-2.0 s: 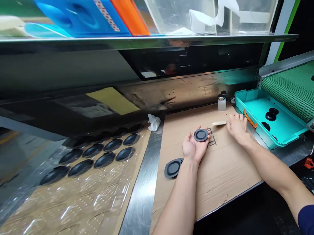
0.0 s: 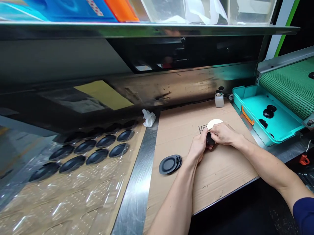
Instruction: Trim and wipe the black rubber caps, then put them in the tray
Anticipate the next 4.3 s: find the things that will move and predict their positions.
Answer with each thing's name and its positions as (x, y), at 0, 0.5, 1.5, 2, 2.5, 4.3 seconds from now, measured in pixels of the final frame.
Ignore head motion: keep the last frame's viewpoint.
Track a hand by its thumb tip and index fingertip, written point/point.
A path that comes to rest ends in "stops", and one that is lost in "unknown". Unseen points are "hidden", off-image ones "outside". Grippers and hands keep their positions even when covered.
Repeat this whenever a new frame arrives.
black rubber cap: (210, 139) (210, 138) (205, 132) (200, 131) (198, 129) (185, 122)
black rubber cap: (312, 75) (312, 75) hidden hidden hidden (265, 114)
left hand: (209, 126)/(213, 137) (210, 125)/(213, 137) (215, 134)/(197, 119) (209, 130)/(194, 120) (202, 126)/(196, 121) (219, 113)/(223, 113)
right hand: (212, 133)/(213, 136) (212, 132)/(211, 135) (228, 119)/(228, 117) (218, 126)/(215, 120) (214, 128)/(214, 125) (215, 131)/(214, 129)

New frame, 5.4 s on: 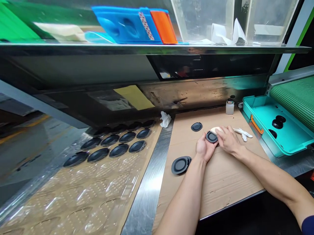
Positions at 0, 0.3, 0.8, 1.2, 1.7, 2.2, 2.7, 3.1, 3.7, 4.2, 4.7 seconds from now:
black rubber cap: (211, 137) (212, 136) (212, 137) (213, 138) (213, 138) (214, 137) (215, 137) (209, 136) (209, 135) (217, 142) (220, 145)
cream half-round sponge: (215, 130) (221, 127) (218, 139) (221, 139) (218, 133) (218, 129) (221, 129) (227, 131) stops
small twisted white cloth: (243, 134) (243, 134) (243, 134) (243, 134) (243, 134) (243, 134) (243, 134) (243, 134) (227, 126) (215, 135) (221, 141)
left hand: (205, 132)/(210, 130) (206, 133)/(212, 130) (207, 131)/(215, 130) (209, 132)/(217, 130) (209, 133)/(216, 129) (208, 133)/(217, 129) (210, 133)/(217, 128) (201, 132)/(209, 128) (202, 130)/(212, 128) (212, 131)/(220, 140) (217, 131)/(223, 148)
right hand: (217, 139)/(212, 135) (224, 130)/(220, 126) (218, 137)/(216, 137) (218, 136)/(219, 136) (218, 132)/(220, 130) (215, 134)/(217, 129) (217, 133)/(219, 129) (223, 129)/(225, 127) (228, 127)/(227, 128) (217, 136)/(216, 137) (220, 139)/(222, 141)

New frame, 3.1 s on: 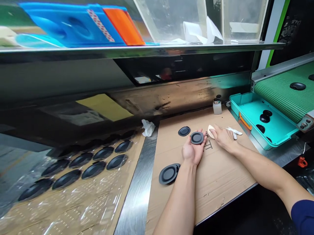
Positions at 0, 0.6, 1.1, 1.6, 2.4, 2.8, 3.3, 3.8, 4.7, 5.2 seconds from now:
black rubber cap: (197, 138) (198, 137) (207, 143) (210, 146) (207, 146) (205, 138) (202, 136) (196, 142) hidden hidden
cream half-round sponge: (211, 131) (211, 133) (211, 133) (211, 133) (211, 133) (211, 133) (208, 131) (202, 138) (225, 130) (225, 130)
small twisted white cloth: (235, 133) (214, 125) (203, 136) (210, 142) (220, 151) (227, 136) (232, 132) stops
left hand: (189, 135)/(197, 130) (189, 133)/(199, 130) (199, 133)/(209, 141) (205, 132)/(212, 149) (203, 133)/(213, 145) (216, 140)/(196, 126) (208, 134)/(194, 126) (193, 135)/(200, 132) unknown
right hand: (211, 129)/(214, 127) (216, 127)/(215, 128) (206, 137)/(205, 138) (209, 140)/(212, 142) (210, 140)/(213, 142) (226, 125)/(226, 127) (210, 134)/(208, 129) (202, 143)/(198, 138) (207, 141)/(208, 139) unknown

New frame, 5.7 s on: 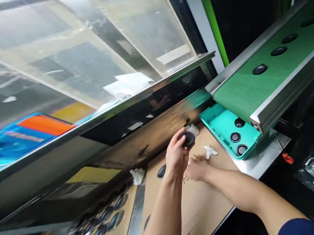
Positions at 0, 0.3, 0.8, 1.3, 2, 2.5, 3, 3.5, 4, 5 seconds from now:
black rubber cap: (187, 138) (170, 174) (177, 171) (179, 172) (175, 172) (177, 174) (179, 172) (170, 174) (177, 176) (181, 178)
cream half-round sponge: (176, 166) (175, 167) (145, 179) (142, 183) (121, 208) (124, 204) (136, 195) (138, 191) stops
small twisted white cloth: (210, 151) (210, 151) (210, 151) (210, 151) (210, 151) (210, 151) (210, 151) (201, 147) (174, 167) hidden
left hand: (187, 136)/(185, 131) (169, 170)/(168, 167) (172, 168)/(177, 163) (173, 167)/(178, 163) (171, 166)/(177, 161) (173, 165)/(177, 163) (174, 164)/(180, 161) (162, 172)/(170, 162) (167, 166)/(183, 167) (174, 166)/(186, 178)
right hand: (182, 174)/(187, 170) (186, 168)/(186, 164) (179, 173)/(179, 170) (182, 166)/(182, 160) (177, 170)/(177, 164) (179, 166)/(180, 162) (180, 165)/(183, 159) (199, 146)/(201, 144) (177, 167)/(178, 165) (183, 169)/(188, 168)

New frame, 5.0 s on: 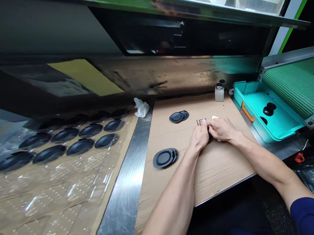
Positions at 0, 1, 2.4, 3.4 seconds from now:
black rubber cap: (210, 134) (208, 133) (208, 125) (199, 121)
cream half-round sponge: (215, 118) (215, 118) (215, 118) (190, 127)
small twisted white cloth: hidden (219, 139) (229, 114) (231, 121)
left hand: (204, 120)/(209, 137) (202, 119)/(211, 132) (219, 126)/(198, 110) (190, 118)/(201, 115)
right hand: (210, 128)/(211, 130) (209, 127)/(210, 129) (228, 112)/(227, 112) (198, 129)/(195, 123)

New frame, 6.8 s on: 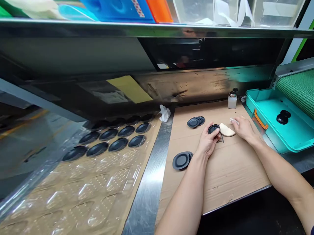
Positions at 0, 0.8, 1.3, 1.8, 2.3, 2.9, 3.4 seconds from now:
small twisted white cloth: (234, 121) (234, 93) (234, 92) (219, 128) (222, 126) (223, 128) (223, 130)
left hand: (220, 129)/(213, 123) (208, 124)/(217, 120) (205, 119)/(215, 122) (206, 127)/(210, 123) (215, 124)/(213, 125) (216, 131)/(215, 128) (213, 131)/(218, 127)
right hand: (234, 121)/(234, 122) (236, 91)/(234, 92) (237, 91)/(235, 91) (217, 124)/(218, 124) (221, 125)/(220, 124) (221, 125)/(222, 127) (220, 125)/(221, 128)

